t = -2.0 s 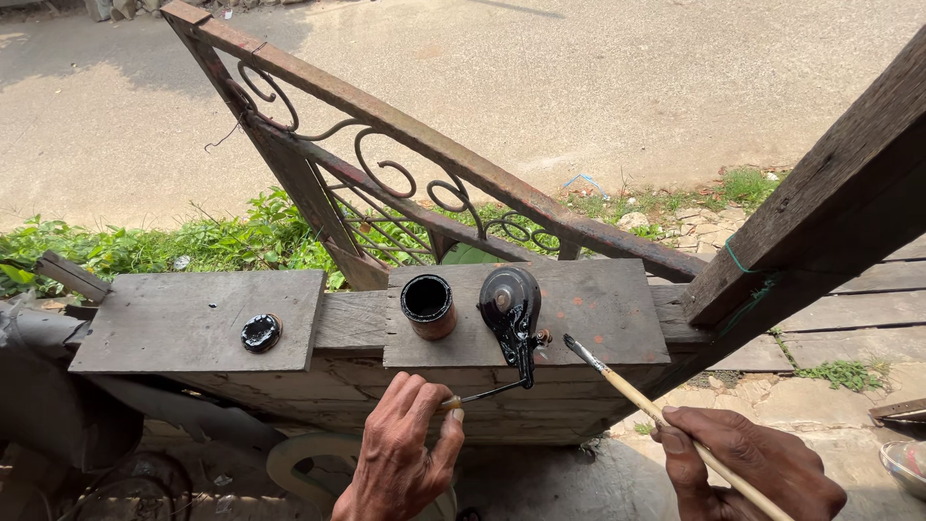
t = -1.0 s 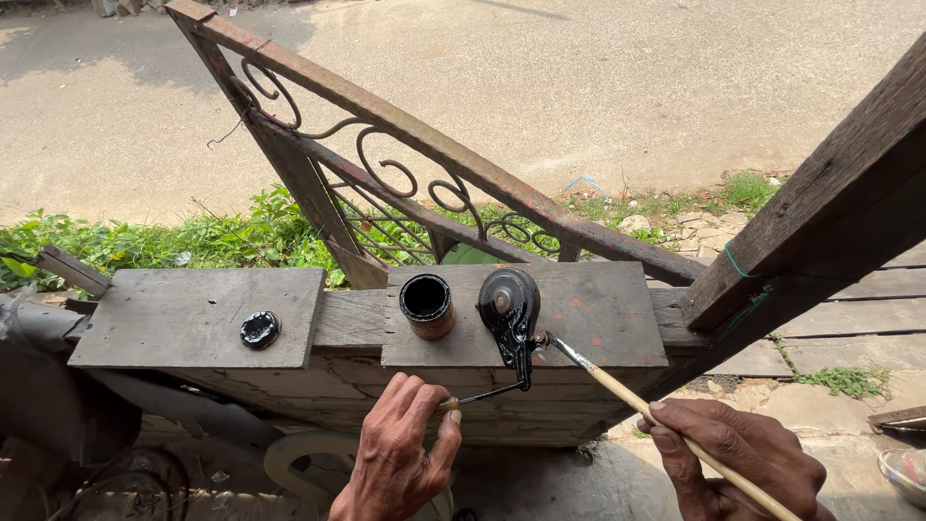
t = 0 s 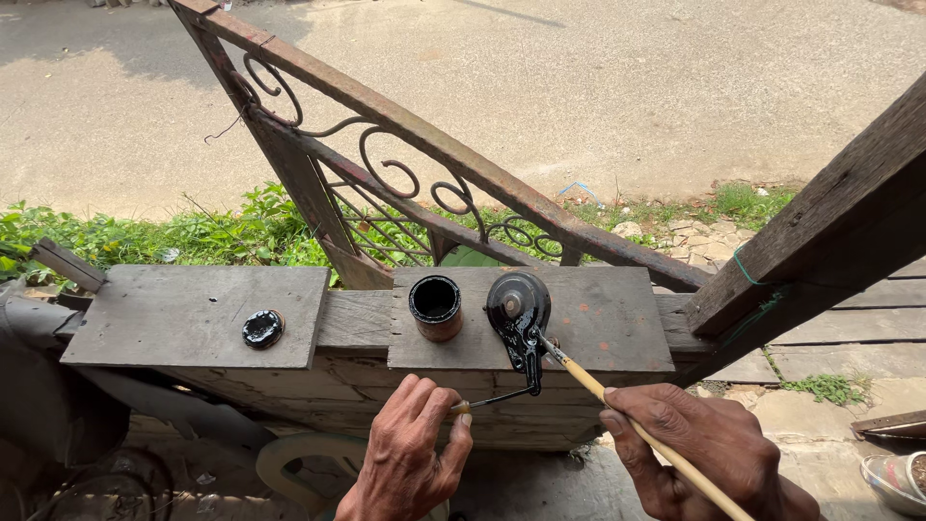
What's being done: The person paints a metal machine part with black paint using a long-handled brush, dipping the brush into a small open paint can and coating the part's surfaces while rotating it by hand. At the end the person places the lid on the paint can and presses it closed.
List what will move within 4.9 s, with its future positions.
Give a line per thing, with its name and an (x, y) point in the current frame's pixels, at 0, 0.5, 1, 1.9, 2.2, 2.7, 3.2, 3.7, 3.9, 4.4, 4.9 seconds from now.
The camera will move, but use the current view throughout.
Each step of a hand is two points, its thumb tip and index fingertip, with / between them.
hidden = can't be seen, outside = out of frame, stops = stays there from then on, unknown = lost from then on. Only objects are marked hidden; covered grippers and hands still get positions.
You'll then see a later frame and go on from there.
long wooden paintbrush: (654, 440) (668, 441) (631, 462) (712, 380) (721, 345) (728, 324) (717, 278) (723, 283) (726, 287) (739, 403) (691, 451)
small screwdriver: (469, 405) (469, 406) (470, 406) (478, 396) (489, 393) (494, 392) hidden hidden hidden (480, 394) (460, 403)
left hand: (465, 422)/(457, 409) (464, 423)/(456, 410) (463, 425)/(455, 413) (469, 414)/(457, 409) (478, 411)/(467, 402) (483, 414)/(474, 401) (482, 415)/(475, 401) (481, 413)/(474, 399) (479, 415)/(471, 403) (465, 412)/(455, 405) (450, 418)/(444, 409)
right hand: (614, 411)/(618, 392) (640, 423)/(645, 402) (635, 484)/(631, 452) (643, 358)/(638, 343) (652, 328)/(644, 321) (653, 312)/(646, 312) (622, 277)/(617, 280) (641, 280)/(631, 281) (635, 288)/(628, 292) (643, 383)/(640, 362) (646, 421)/(647, 397)

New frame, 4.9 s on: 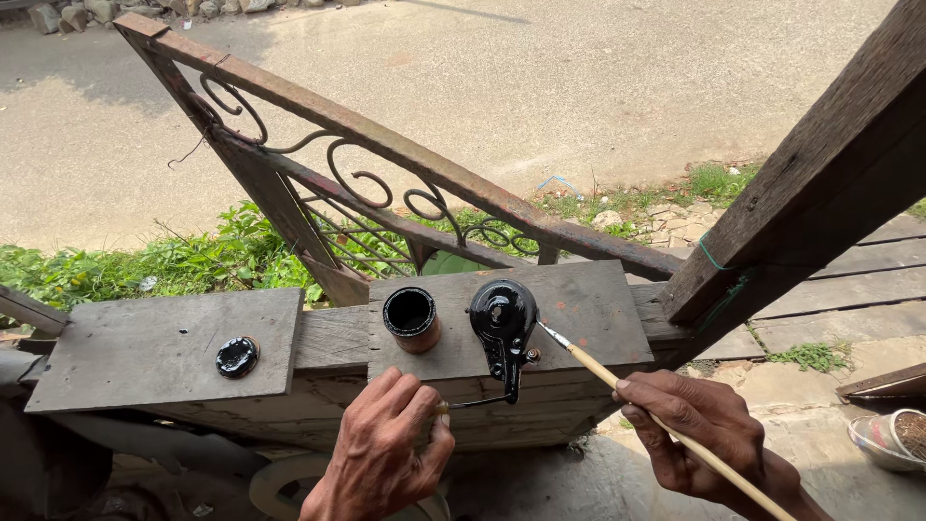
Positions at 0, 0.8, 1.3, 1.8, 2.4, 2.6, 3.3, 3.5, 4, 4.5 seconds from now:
long wooden paintbrush: (671, 431) (674, 431) (640, 414) (662, 411) (650, 402) (637, 427) (687, 413) (681, 413) (656, 423) (705, 347)
small screwdriver: (449, 407) (447, 407) (454, 406) (460, 403) (464, 404) (463, 403) (459, 407) (461, 406) (464, 408) (470, 405)
left hand: (440, 422)/(433, 414) (440, 424)/(432, 413) (448, 421)/(437, 416) (454, 418)/(441, 414) (457, 417)/(441, 414) (454, 418)/(441, 414) (452, 422)/(439, 418) (452, 419)/(442, 415) (452, 420)/(440, 418) (462, 421)/(447, 418)
right hand: (627, 407)/(626, 384) (633, 408)/(628, 387) (611, 405)/(591, 371) (616, 400)/(603, 370) (622, 392)/(598, 355) (647, 469)/(635, 421) (676, 458)/(675, 429) (698, 454)/(702, 425) (673, 461)/(651, 428) (613, 335)/(611, 317)

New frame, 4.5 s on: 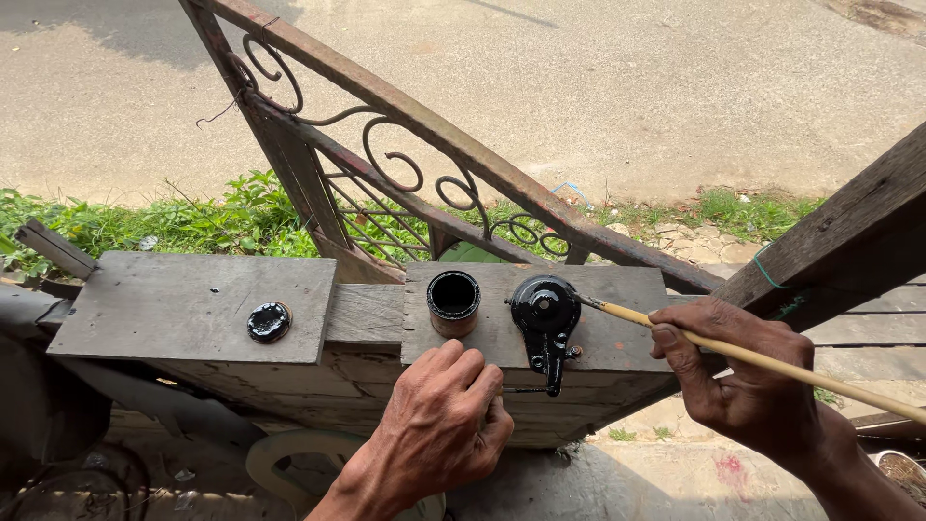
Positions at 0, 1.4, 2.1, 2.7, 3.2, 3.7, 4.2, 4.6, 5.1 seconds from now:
long wooden paintbrush: (752, 357) (706, 246) (714, 209) (667, 190) (673, 189) (668, 169) (691, 169) (759, 178) (765, 213)
small screwdriver: (505, 391) hidden hidden hidden hidden hidden hidden hidden (525, 388)
left hand: (496, 406)/(482, 401) (511, 412)/(500, 396) (514, 412)/(502, 393) (517, 411)/(505, 393) (516, 411)/(504, 393) (519, 410)/(506, 390) (517, 410)/(505, 392) stops
right hand: (657, 337)/(657, 320) (609, 269)/(606, 268) (616, 232)/(614, 241) (587, 235)/(589, 248) (593, 235)/(590, 245) (579, 222)/(589, 230) (595, 217)/(603, 223) (651, 213)/(655, 222) (667, 227)/(663, 242)

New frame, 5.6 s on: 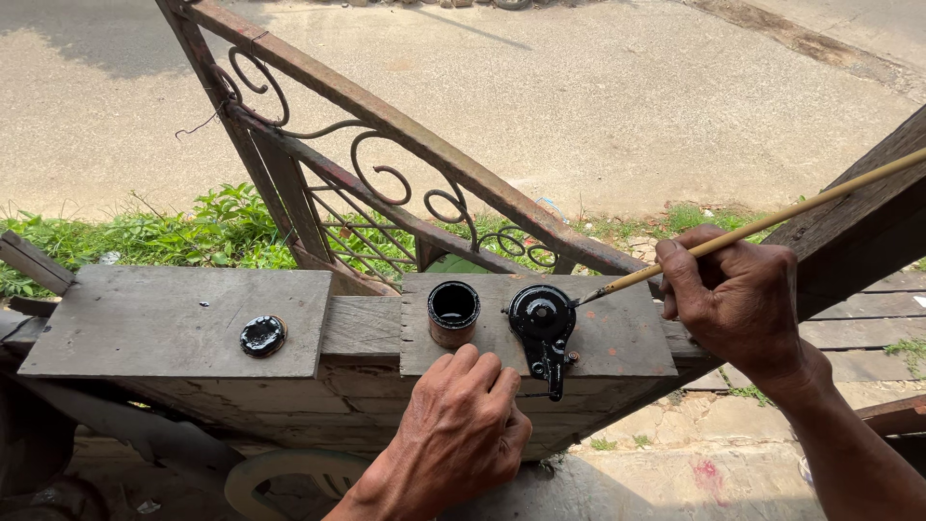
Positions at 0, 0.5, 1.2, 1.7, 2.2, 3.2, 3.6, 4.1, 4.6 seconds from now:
long wooden paintbrush: (750, 230) (749, 233) (761, 233) (675, 165) (682, 151) (645, 181) (639, 198) (642, 208) (626, 229)
small screwdriver: (521, 397) (511, 398) (510, 398) hidden hidden hidden hidden (635, 323) hidden
left hand: (506, 415)/(496, 408) (499, 417)/(488, 410) (499, 418)/(487, 409) (504, 417)/(495, 407) (538, 425)/(527, 408) (657, 403)/(649, 385) (659, 383)/(635, 386) (691, 357)/(690, 349) (722, 348)/(718, 334)
right hand: (664, 245)/(658, 262) (671, 241)/(658, 255) (689, 244)/(678, 263) (608, 210)/(611, 225) (591, 180)/(586, 203) (558, 230)/(555, 234) (570, 226)/(566, 229) (560, 256)/(554, 244) (549, 276)/(542, 256)

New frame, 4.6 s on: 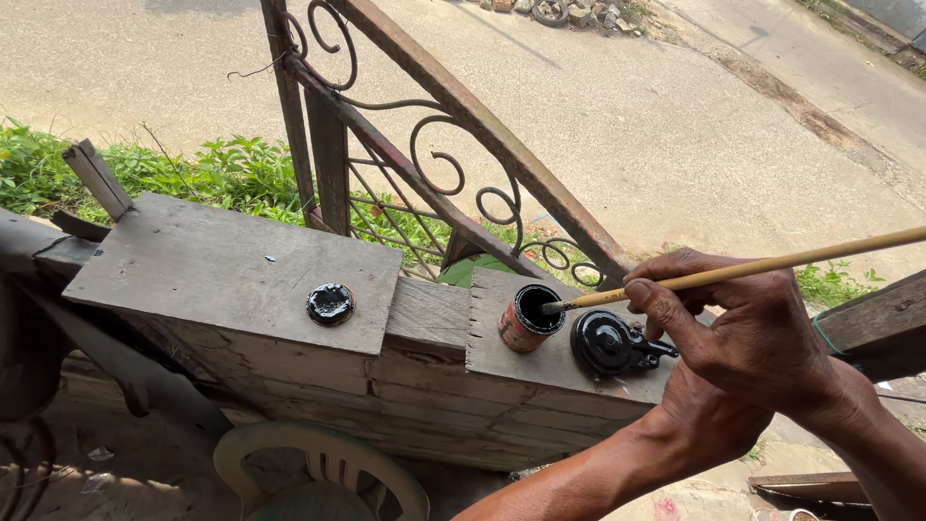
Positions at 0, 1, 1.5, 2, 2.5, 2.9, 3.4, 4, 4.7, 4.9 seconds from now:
long wooden paintbrush: (735, 271) (731, 291) (730, 334) (751, 438) (703, 443) (723, 437) (732, 386) (714, 234) (737, 217) (756, 221)
small screwdriver: hidden hidden (700, 361) (722, 365) (721, 364) (706, 362) (703, 362) (700, 362) (718, 362) (716, 362)
left hand: (760, 399)/(757, 385) (779, 422)/(786, 399) (802, 419)/(793, 384) (816, 432)/(789, 403) (805, 420)/(791, 389) (803, 418)/(797, 386) (804, 422)/(808, 386) (796, 405)/(798, 389) (772, 415)/(775, 410) (772, 414)/(770, 407)
right hand: (640, 301)/(633, 279) (628, 312)/(625, 291) (687, 343)/(688, 314) (711, 443)/(697, 403) (685, 455)/(651, 407) (664, 425)/(649, 392) (646, 389)/(645, 362) (616, 279)/(630, 269) (648, 256)/(665, 267) (656, 260)/(668, 269)

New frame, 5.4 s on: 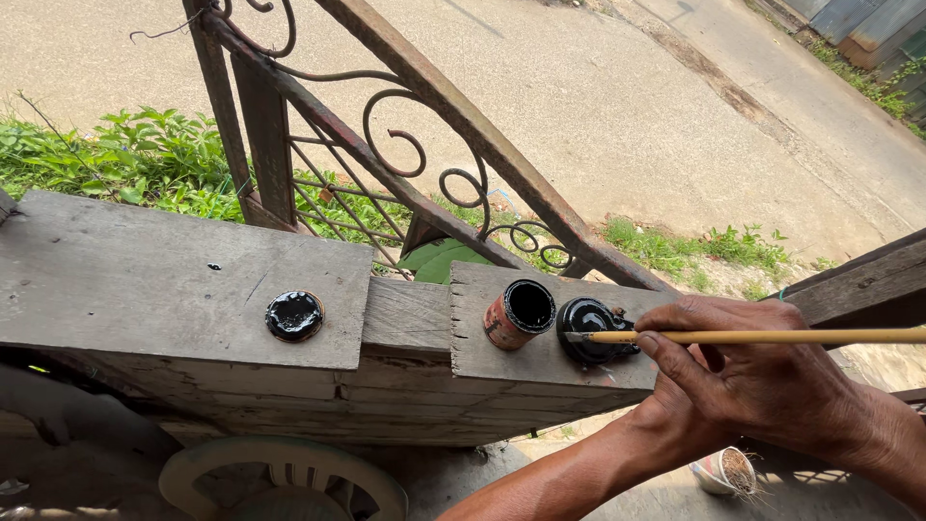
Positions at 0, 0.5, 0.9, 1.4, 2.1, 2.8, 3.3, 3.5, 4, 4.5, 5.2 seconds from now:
long wooden paintbrush: (744, 337) (761, 417) (762, 438) (744, 441) (791, 378) (770, 312) (773, 355) (764, 367) (772, 329) (784, 328) (773, 399)
small screwdriver: (690, 338) (689, 338) (686, 338) (681, 337) hidden hidden (663, 440) (565, 447) (482, 445) stops
left hand: (775, 399)/(766, 370) (758, 398)/(753, 372) (767, 392)/(746, 373) (764, 395)/(740, 371) (725, 379)/(716, 370) (703, 396)/(701, 390) (683, 450)/(670, 426) (588, 446)/(569, 429) (495, 439)/(480, 428) stops
right hand: (645, 353)/(642, 328) (689, 424)/(679, 388) (691, 433)/(677, 400) (691, 439)/(672, 403) (744, 373)/(743, 340) (699, 327)/(686, 307) (682, 360)/(673, 340) (702, 373)/(689, 358) (685, 334)/(673, 321) (687, 312)/(678, 300) (682, 393)/(666, 374)

